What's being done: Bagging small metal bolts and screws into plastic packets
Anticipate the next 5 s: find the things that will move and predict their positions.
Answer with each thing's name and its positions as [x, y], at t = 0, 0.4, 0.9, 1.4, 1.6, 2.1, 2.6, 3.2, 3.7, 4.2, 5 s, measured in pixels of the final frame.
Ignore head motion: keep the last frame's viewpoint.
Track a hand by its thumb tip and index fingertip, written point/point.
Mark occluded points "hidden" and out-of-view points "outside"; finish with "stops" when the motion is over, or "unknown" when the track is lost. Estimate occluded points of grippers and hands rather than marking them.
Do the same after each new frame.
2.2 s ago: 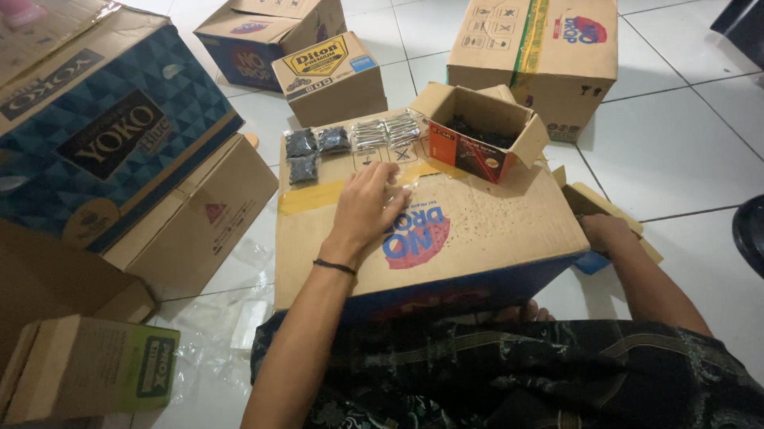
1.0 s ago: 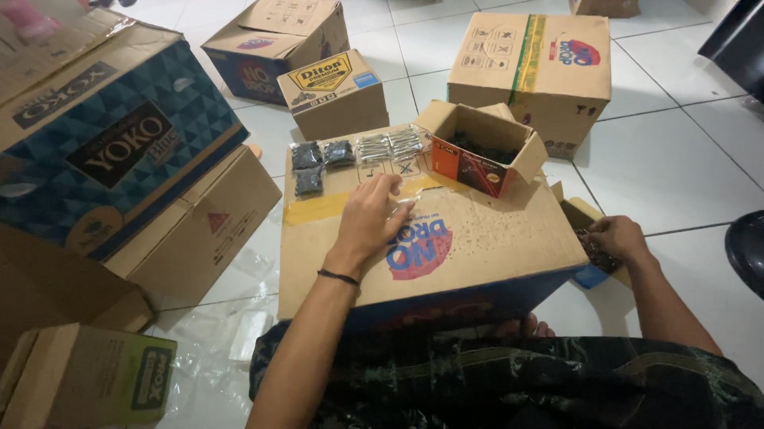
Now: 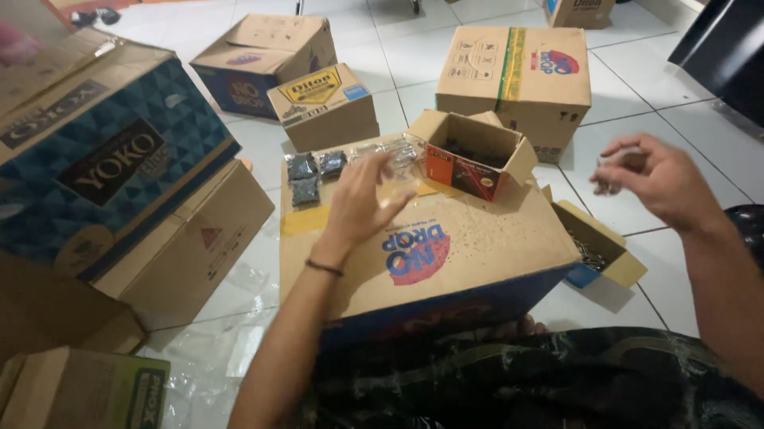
clear plastic packet: [398, 176] [414, 165] [413, 182] [399, 169] [421, 193] [414, 199] [420, 195] [429, 196] [423, 188] [441, 184] [436, 180]
long metal screw: [600, 164] [461, 192] [420, 196] [424, 192] [423, 194] [412, 199] [397, 198] [409, 202] [403, 200] [408, 196] [401, 195]
left hand: [415, 191]/[398, 164] [425, 194]/[410, 164] [426, 198]/[416, 171] [400, 182]/[376, 133] [415, 199]/[419, 183] [425, 213]/[421, 176] [421, 203]/[419, 177] [413, 209]/[416, 196] [402, 192]/[403, 185] [410, 189]/[410, 180] [404, 190]/[397, 185]
right hand: [603, 175]/[602, 162] [467, 195]/[465, 174] [428, 214]/[418, 185] [451, 196]/[436, 175] [450, 201]/[434, 182] [439, 215]/[421, 196] [447, 199]/[432, 188] [465, 186]/[449, 177] [459, 191]/[442, 176] [472, 192]/[463, 186] [581, 226]/[579, 230]

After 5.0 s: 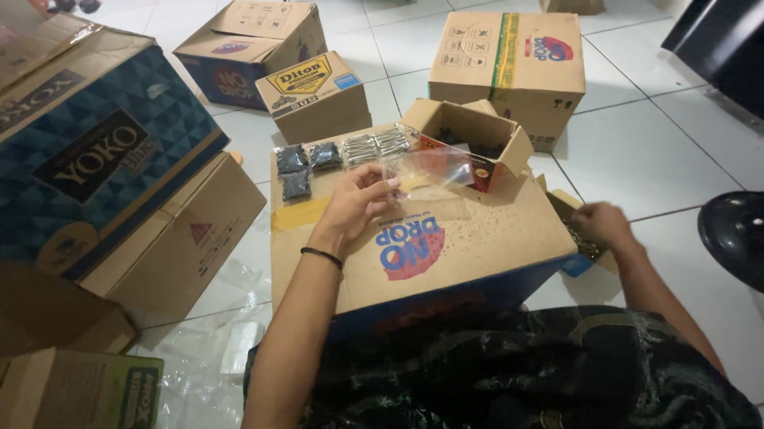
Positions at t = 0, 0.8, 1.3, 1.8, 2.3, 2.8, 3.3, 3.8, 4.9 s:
clear plastic packet: [430, 173] [430, 175] [430, 169] [437, 170] [438, 167] [435, 164] [428, 166] [435, 179] [425, 197]
long metal screw: hidden hidden [590, 200] [541, 150] [486, 149] [503, 134] [456, 167] [438, 185] [414, 200]
left hand: [397, 184]/[390, 179] [398, 184]/[393, 173] [397, 182]/[390, 175] [399, 185]/[394, 173] [399, 183]/[392, 173] [397, 181]/[391, 172] [402, 183]/[393, 174] [412, 189]/[402, 179] [418, 209]/[417, 192]
right hand: [575, 217]/[573, 220] [570, 245]/[569, 242] [589, 199]/[591, 188] [540, 159]/[556, 143] [485, 151]/[501, 137] [521, 137]/[526, 118] [472, 177]/[471, 152] [468, 191]/[458, 170] [447, 195]/[422, 181]

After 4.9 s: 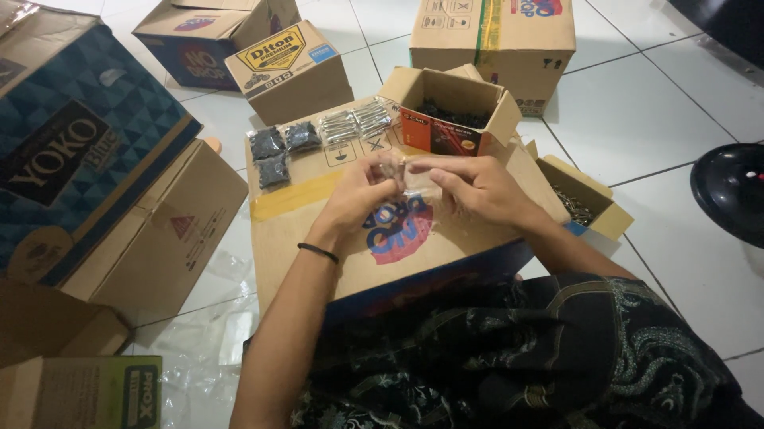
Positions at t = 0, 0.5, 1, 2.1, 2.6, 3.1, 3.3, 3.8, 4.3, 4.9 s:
clear plastic packet: [412, 174] [424, 167] [430, 168] [423, 150] [426, 160] [425, 160] [424, 159] [420, 159] [417, 155] [416, 149]
long metal screw: hidden hidden hidden hidden hidden hidden [566, 178] [575, 174] [529, 181] [448, 194]
left hand: [406, 187]/[403, 168] [402, 169]/[399, 161] [410, 191]/[403, 171] [395, 166]/[394, 158] [388, 157]/[394, 163] [386, 158]/[395, 163] [386, 156]/[395, 162] [375, 145]/[396, 166] [370, 144]/[392, 163] [371, 139]/[394, 155]
right hand: [434, 170]/[407, 157] [448, 162]/[423, 141] [451, 158]/[424, 163] [547, 199]/[556, 197] [542, 205]/[557, 210] [547, 191]/[557, 198] [566, 182]/[568, 186] [577, 179]/[578, 183] [576, 134]/[539, 125] [453, 213]/[432, 185]

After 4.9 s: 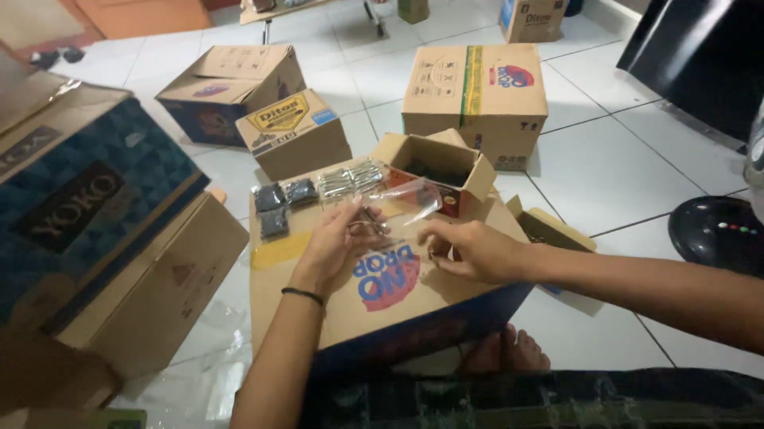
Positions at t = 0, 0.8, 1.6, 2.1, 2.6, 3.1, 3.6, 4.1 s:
long metal screw: [431, 247] hidden [430, 172] [410, 218] [397, 230] [393, 229] hidden hidden
left hand: [361, 198]/[382, 212] [357, 201]/[378, 213] [354, 198]/[377, 209] [384, 227]/[390, 214] [393, 232]/[394, 223] [393, 230]/[391, 218] [385, 227]/[385, 219] [389, 231]/[385, 215]
right hand: [437, 263]/[416, 238] [457, 223]/[445, 222] [441, 185]/[432, 162] [423, 225]/[413, 205] [415, 242]/[394, 215] [408, 232]/[386, 216] [403, 220]/[381, 214] [416, 205]/[388, 190]

